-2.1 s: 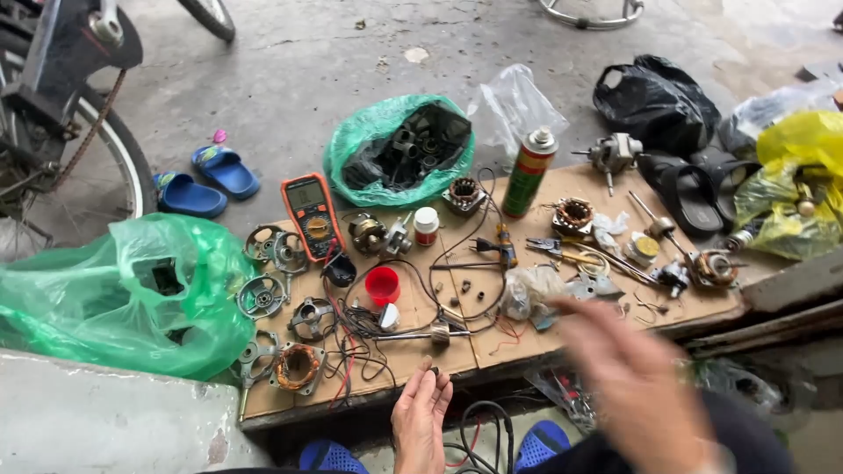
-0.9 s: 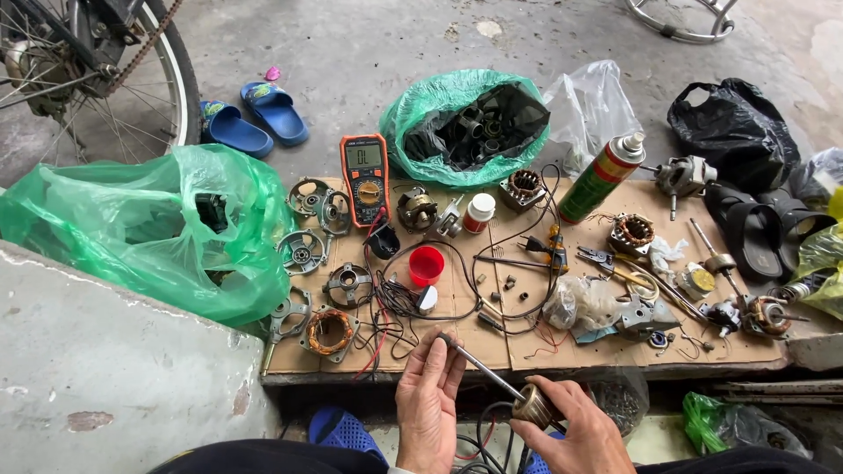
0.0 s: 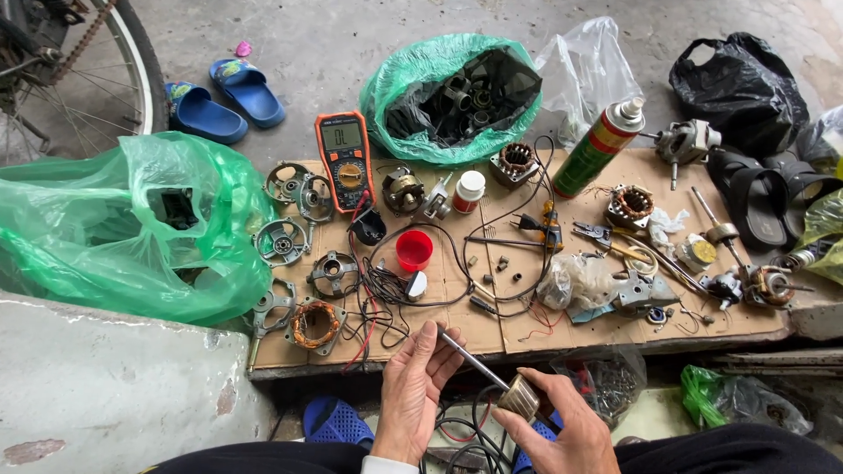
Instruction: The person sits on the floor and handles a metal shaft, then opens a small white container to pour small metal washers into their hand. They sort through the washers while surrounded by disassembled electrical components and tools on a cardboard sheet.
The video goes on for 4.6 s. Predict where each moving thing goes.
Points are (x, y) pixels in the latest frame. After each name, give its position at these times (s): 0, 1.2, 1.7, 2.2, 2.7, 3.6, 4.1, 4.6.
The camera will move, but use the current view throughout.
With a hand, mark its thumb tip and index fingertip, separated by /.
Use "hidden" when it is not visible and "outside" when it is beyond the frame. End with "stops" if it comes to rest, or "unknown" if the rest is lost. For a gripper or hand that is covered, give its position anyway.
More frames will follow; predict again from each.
metal rotor shaft: (516, 395) (503, 402) (508, 398) (496, 422) (488, 412) (507, 424) (494, 431) (481, 438)
small dark metal bushing: (439, 329) hidden hidden hidden hidden (444, 317) (408, 364) hidden
left hand: (430, 327)/(442, 326) (430, 325)/(447, 330) (428, 315)/(456, 303) (412, 313)/(437, 329) (411, 311)/(439, 327) (437, 330)/(471, 314) (412, 373)/(435, 393) (413, 355)/(434, 363)
right hand: (501, 413)/(519, 372) (487, 415)/(498, 415) (489, 419)/(495, 386) (510, 415)/(477, 425) (462, 430)/(482, 393) (520, 428)/(475, 429) unknown

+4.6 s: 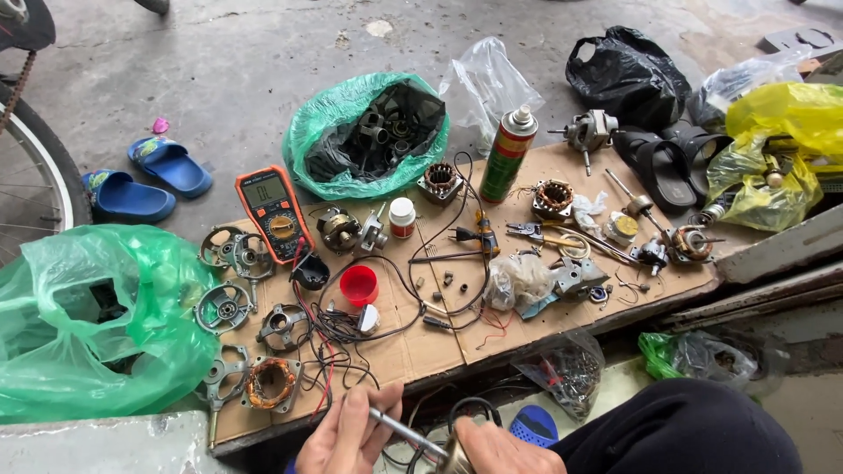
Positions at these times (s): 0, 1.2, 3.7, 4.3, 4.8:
metal rotor shaft: (441, 454) (455, 416) (361, 366) (343, 371) (360, 367)
left hand: (356, 389)/(382, 392) (384, 342)/(421, 335) (377, 349)/(373, 345) (326, 332)/(346, 336) (367, 331)/(372, 338)
right hand: (444, 443)/(464, 446) (442, 423)/(439, 425) (413, 462)/outside (405, 422)/outside (413, 434)/outside

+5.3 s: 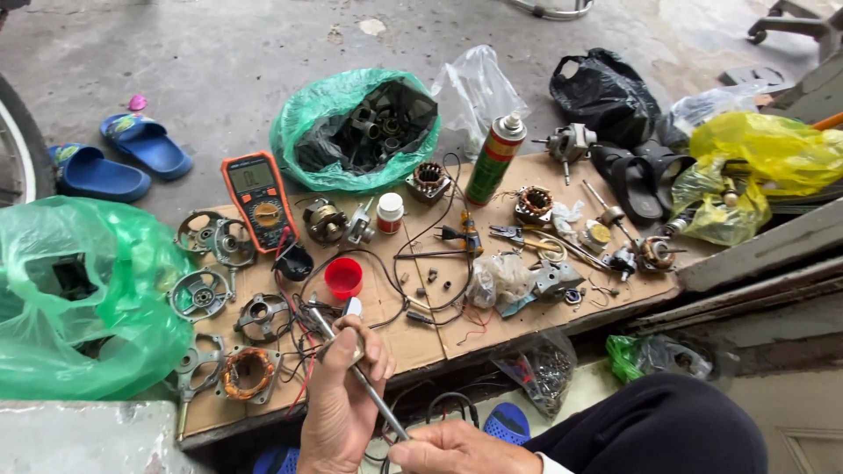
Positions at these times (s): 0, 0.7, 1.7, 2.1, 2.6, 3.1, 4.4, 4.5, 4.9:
metal rotor shaft: (345, 355) (276, 410) (281, 422) (290, 429) (292, 432) (285, 391) (340, 385) (333, 384) (345, 383)
small dark metal bushing: hidden (433, 386) (427, 365) (406, 317) (386, 324) stops
small dark metal bushing: (447, 284) (447, 284) (447, 284) (447, 284) (438, 310) (426, 347) (392, 393) (384, 387) (377, 391)
left hand: (352, 331)/(356, 331) (261, 361)/(274, 372) (266, 378)/(274, 387) (268, 389)/(286, 401) (280, 419)/(283, 403) (269, 382)/(272, 375) (339, 375)/(337, 364) (326, 372)/(329, 365) (336, 369)/(350, 361)
right hand: (392, 449)/(428, 469) (424, 393)/(425, 369) (436, 374)/(427, 371) (401, 329)/(409, 333) (445, 285)/(452, 284) (441, 351)/(432, 338) (396, 407)/(391, 383) (403, 407)/(402, 376) (377, 396)/(383, 384)

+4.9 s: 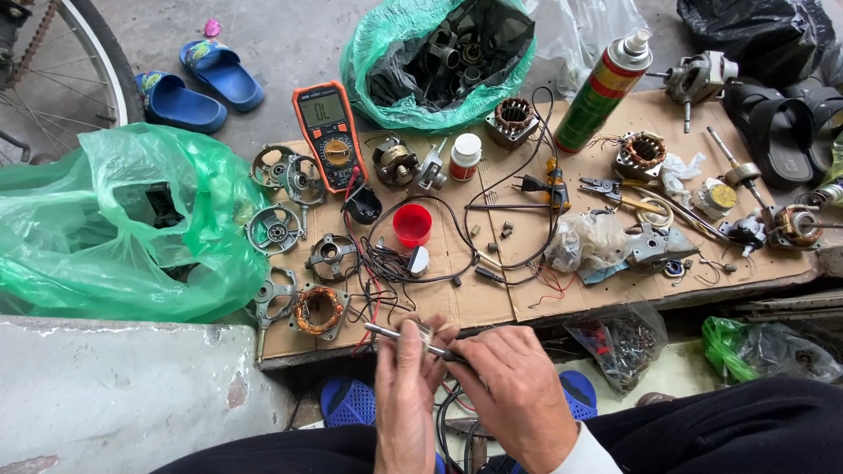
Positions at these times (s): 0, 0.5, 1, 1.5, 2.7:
metal rotor shaft: (414, 341) (374, 360) (373, 356) (384, 348) (401, 342)
left hand: (405, 327)/(419, 317) (349, 345)/(362, 341) (365, 344)/(363, 347) (365, 340)/(377, 329) (374, 337)/(396, 328)
right hand: (447, 360)/(454, 348) (543, 295)/(539, 280) (447, 284)/(465, 281) (455, 287)/(462, 285) (457, 295)/(460, 290)

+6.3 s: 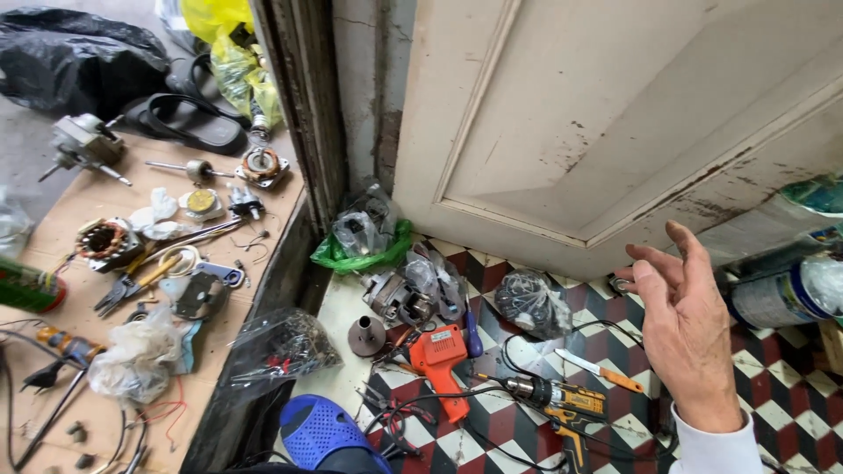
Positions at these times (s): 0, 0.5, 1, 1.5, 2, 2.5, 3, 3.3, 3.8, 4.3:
right hand: (648, 264)/(665, 225) (454, 258)/(457, 213) outside outside outside outside outside outside outside outside

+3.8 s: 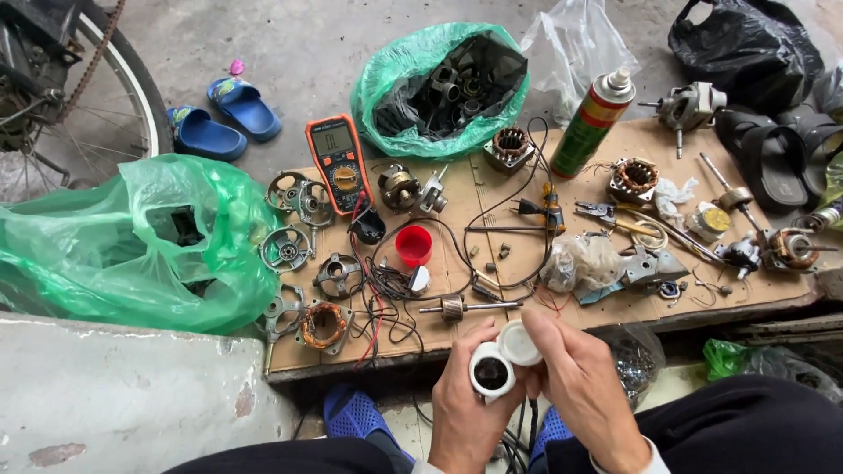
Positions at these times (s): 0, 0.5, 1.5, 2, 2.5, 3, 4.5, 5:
small white flip-top container: (491, 373) (494, 373) (507, 389) (507, 381) (482, 358) (501, 376) (497, 389) (515, 386)
bunch of small metal washers: (490, 374) (492, 373) (501, 389) (502, 382) (477, 353) hidden hidden (455, 368)
left hand: (530, 376)/(497, 333) (517, 373)/(493, 337) (535, 375)/(497, 338) (526, 371)/(495, 335) (522, 361)/(478, 339) (439, 329)/(474, 316) (417, 313)/(453, 318) (427, 318)/(459, 312)
right hand: (527, 314)/(532, 372) (526, 310)/(526, 375) (546, 324)/(542, 385) (542, 316)/(541, 381) (551, 320)/(513, 329) (493, 354)/(502, 348) (485, 412)/(489, 358) (499, 417)/(500, 357)

